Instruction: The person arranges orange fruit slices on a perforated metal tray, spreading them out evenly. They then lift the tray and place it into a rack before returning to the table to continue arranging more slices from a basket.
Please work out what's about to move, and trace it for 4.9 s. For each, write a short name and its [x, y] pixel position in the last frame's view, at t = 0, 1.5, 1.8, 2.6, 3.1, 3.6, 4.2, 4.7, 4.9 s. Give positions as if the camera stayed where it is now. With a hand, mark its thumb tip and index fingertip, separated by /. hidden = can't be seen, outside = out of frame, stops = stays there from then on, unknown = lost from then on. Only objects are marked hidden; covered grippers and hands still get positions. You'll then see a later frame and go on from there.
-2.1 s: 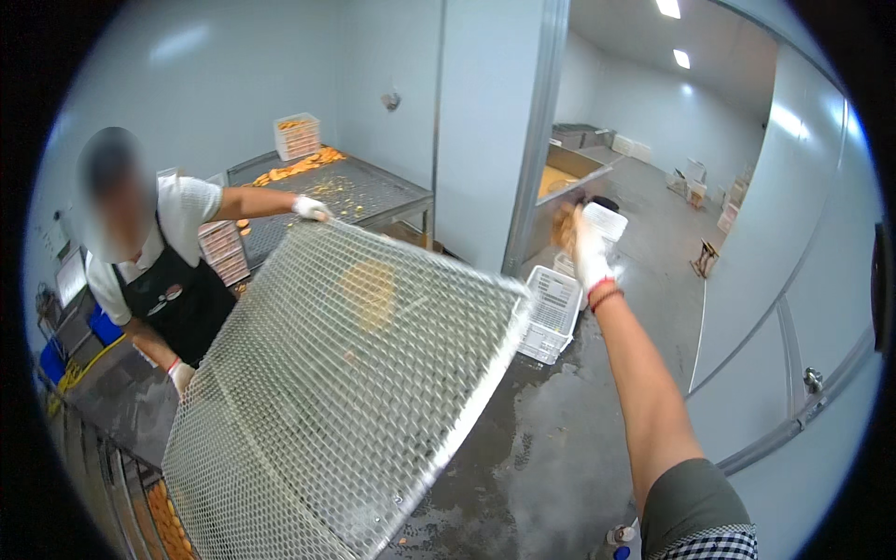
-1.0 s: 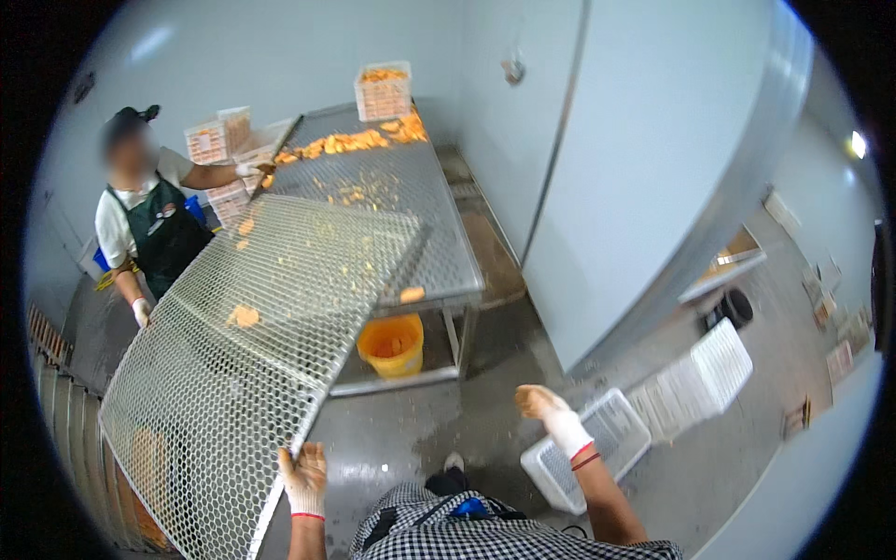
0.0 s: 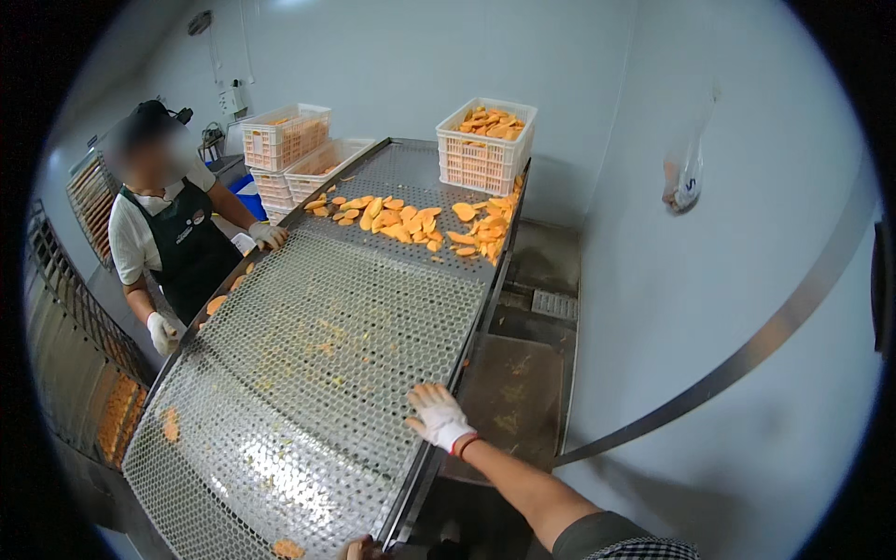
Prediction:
perforated metal mesh tray: [301, 392] [326, 360] stops
left hand: [361, 546]/[372, 538] [492, 241]/[471, 231] [431, 264]/[420, 268] [429, 261]/[390, 248] [412, 256]/[394, 241] [445, 262]/[424, 241] [426, 240]/[418, 236] [445, 264]/[419, 252] [429, 262]/[418, 258]
right hand: [410, 421]/[414, 393] [492, 237]/[483, 229] [479, 226]/[474, 228] [438, 226]/[432, 221] [412, 240]/[402, 237] [484, 231]/[481, 215] [457, 249]/[454, 252] [458, 263]/[451, 251] [460, 254]/[455, 242]

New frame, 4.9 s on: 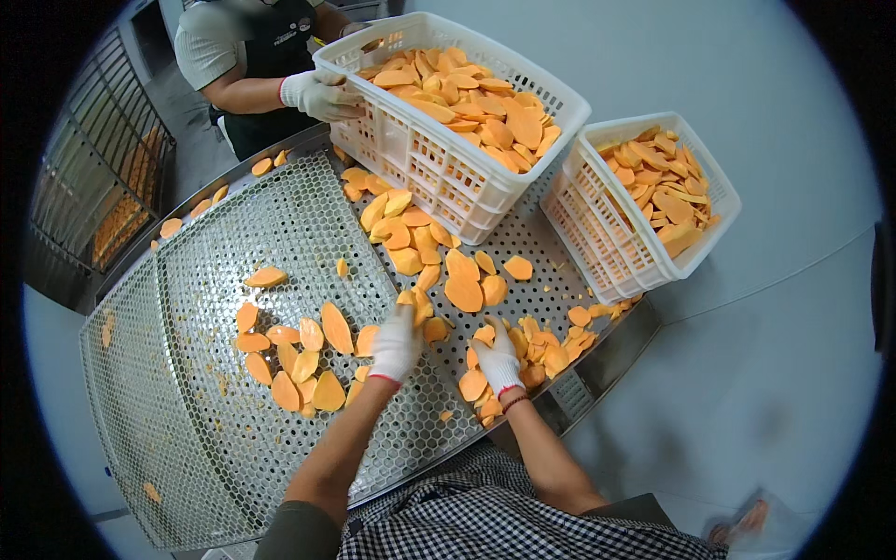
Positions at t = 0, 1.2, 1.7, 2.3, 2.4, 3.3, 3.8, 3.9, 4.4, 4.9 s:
white plastic basket of slices: [451, 119] [451, 119] [465, 135] [430, 135] [434, 146] [483, 187] [476, 177] [487, 186] [481, 192] [481, 192]
pile of orange fruit slices: [462, 105] [462, 105] [463, 139] [415, 143] [414, 155] [374, 265] [306, 282] [318, 277] [347, 275] [320, 300]
left hand: [421, 330]/[413, 311] [305, 287]/[260, 268] [419, 182]/[405, 173] [368, 239]/[366, 236] [379, 258]/[378, 253] [277, 300]/[306, 280] [520, 230]/[508, 196] [498, 235]/[482, 203] [350, 315]/[343, 304] [349, 296]/[347, 263]
right hand: [471, 343]/[483, 317] [482, 197]/[518, 148] [564, 144]/[570, 137] [557, 107]/[547, 92] [569, 126]/[553, 104] [501, 263]/[469, 234] [497, 302]/[471, 275] [497, 313]/[474, 283] [387, 396]/[389, 357] [359, 273]/[386, 249]

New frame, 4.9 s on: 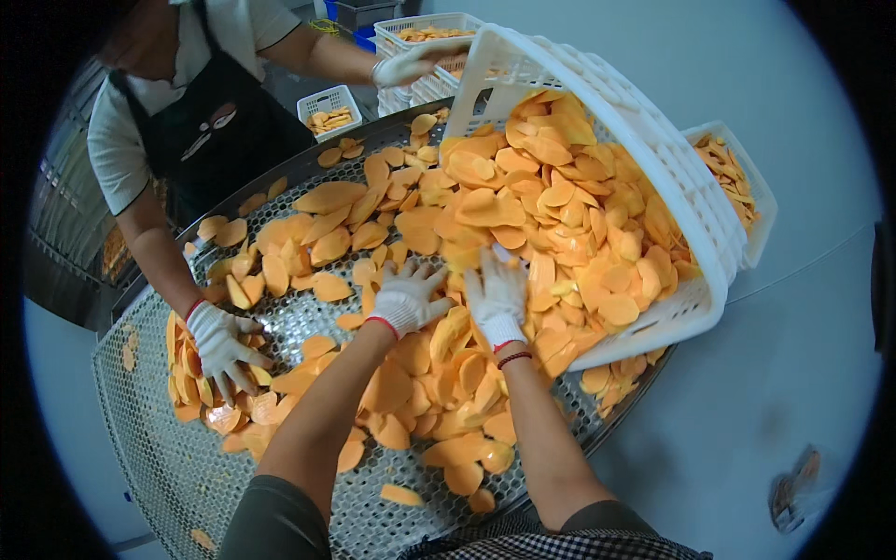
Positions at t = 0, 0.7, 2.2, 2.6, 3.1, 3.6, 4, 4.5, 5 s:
pile of orange fruit slices: [420, 308] [353, 374] [190, 482] [186, 494] [180, 496] [163, 524] [162, 532] stops
thick orange fruit chunk: hidden hidden hidden [260, 510] [257, 502] outside outside outside outside
left hand: [451, 301]/[437, 266] [260, 386]/[247, 373] [185, 504]/[168, 484] [223, 525]/[196, 499] [225, 559]/[202, 537] outside/[190, 555] outside/[175, 547] outside/[185, 558] outside/[179, 544]
right hand: [462, 275]/[485, 248] [499, 373]/[517, 347] [204, 517]/[189, 486] [258, 513]/[256, 483] [270, 508]/[244, 473] outside/[218, 546] outside outside/[196, 554] [208, 553]/[198, 541]

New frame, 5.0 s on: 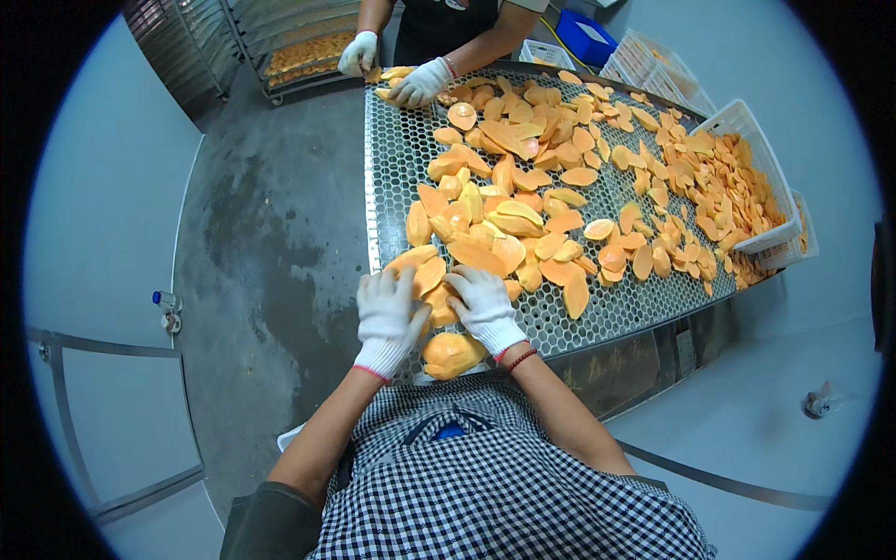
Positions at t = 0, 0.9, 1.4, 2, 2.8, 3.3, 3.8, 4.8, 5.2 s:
left hand: [422, 310]/[413, 275] [423, 340]/[417, 294] [406, 307]/[396, 266] [424, 250]/[416, 203] [418, 246]/[420, 223] [393, 216]/[393, 200] [386, 212]/[397, 191] [392, 191]/[386, 165] [393, 190]/[387, 165]
right hand: [450, 301]/[448, 280] [452, 294]/[441, 269] [437, 266]/[432, 246] [439, 244]/[433, 229] [427, 210]/[424, 192] [396, 197]/[402, 184] [441, 184]/[443, 164] [415, 180]/[407, 162] [434, 178]/[443, 166]

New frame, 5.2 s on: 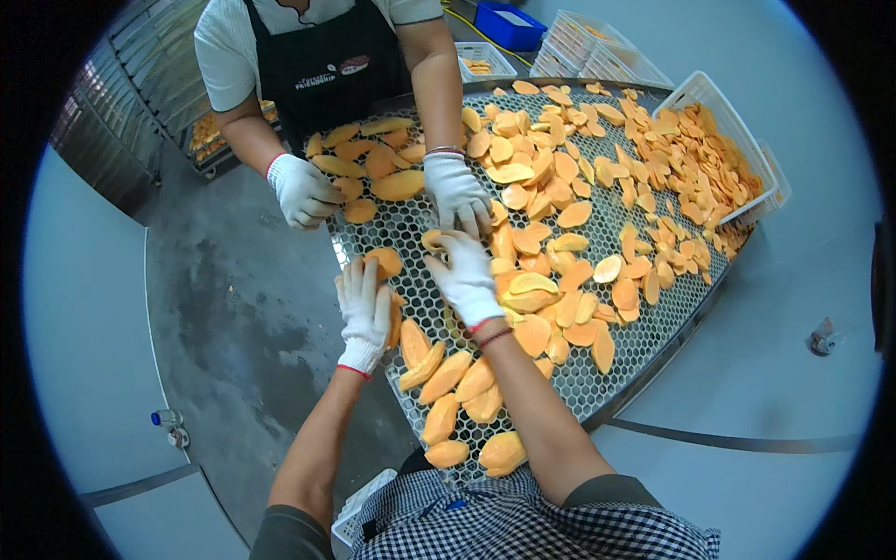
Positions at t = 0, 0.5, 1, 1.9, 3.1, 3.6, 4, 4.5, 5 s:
pile of orange fruit slices: [532, 266] [529, 271] [530, 271] [533, 264] [540, 280] [542, 284] stops
thick orange fruit chunk: [504, 452] [504, 452] [504, 452] [504, 452] [504, 452] [476, 446] [477, 457] [468, 461] [466, 459]
left hand: [390, 291]/[373, 262] [406, 319]/[386, 288] [419, 311]/[413, 279] [412, 298]/[394, 257] [416, 501]/[386, 491] [475, 444]/[446, 421] [520, 433]/[501, 410] [506, 424]/[495, 407] [527, 432]/[499, 411]
right hand: [432, 265]/[436, 246] [421, 289]/[421, 270] [438, 283]/[435, 254] [420, 280]/[402, 262] [585, 348]/[590, 321] [581, 386]/[576, 358] [575, 380]/[566, 362] [558, 413]/[546, 391] [518, 387]/[510, 372]

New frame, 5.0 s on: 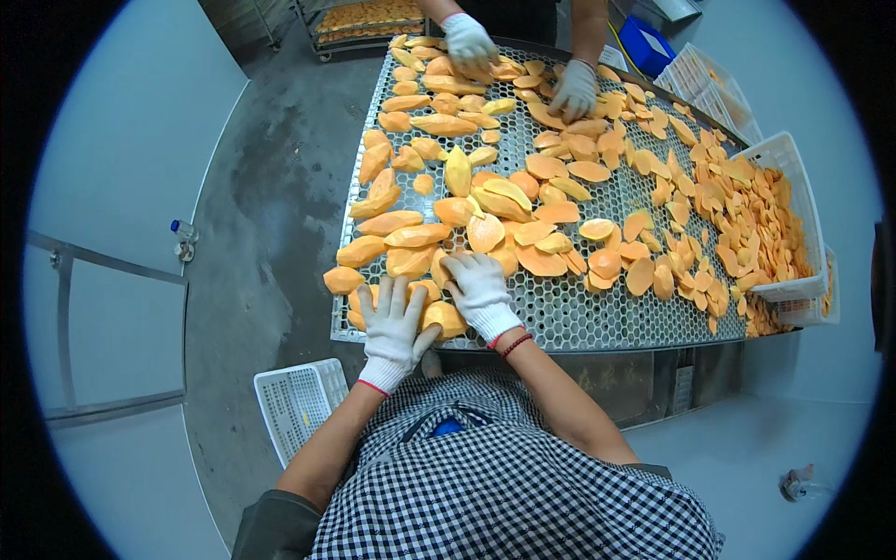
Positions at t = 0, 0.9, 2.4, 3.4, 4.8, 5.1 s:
thick orange fruit chunk: [364, 308] [390, 314] [371, 318] [365, 313] stops
left hand: [437, 330]/[420, 289] [367, 278]/[348, 251] [351, 298]/[338, 274] [462, 343]/[468, 289] [458, 276]/[471, 254] [460, 240]/[462, 207]
right hand: [452, 282]/[451, 264] [419, 246]/[422, 220] [418, 298]/[413, 269] [489, 286]/[488, 261] [491, 289]/[490, 267] [520, 251]/[516, 230]

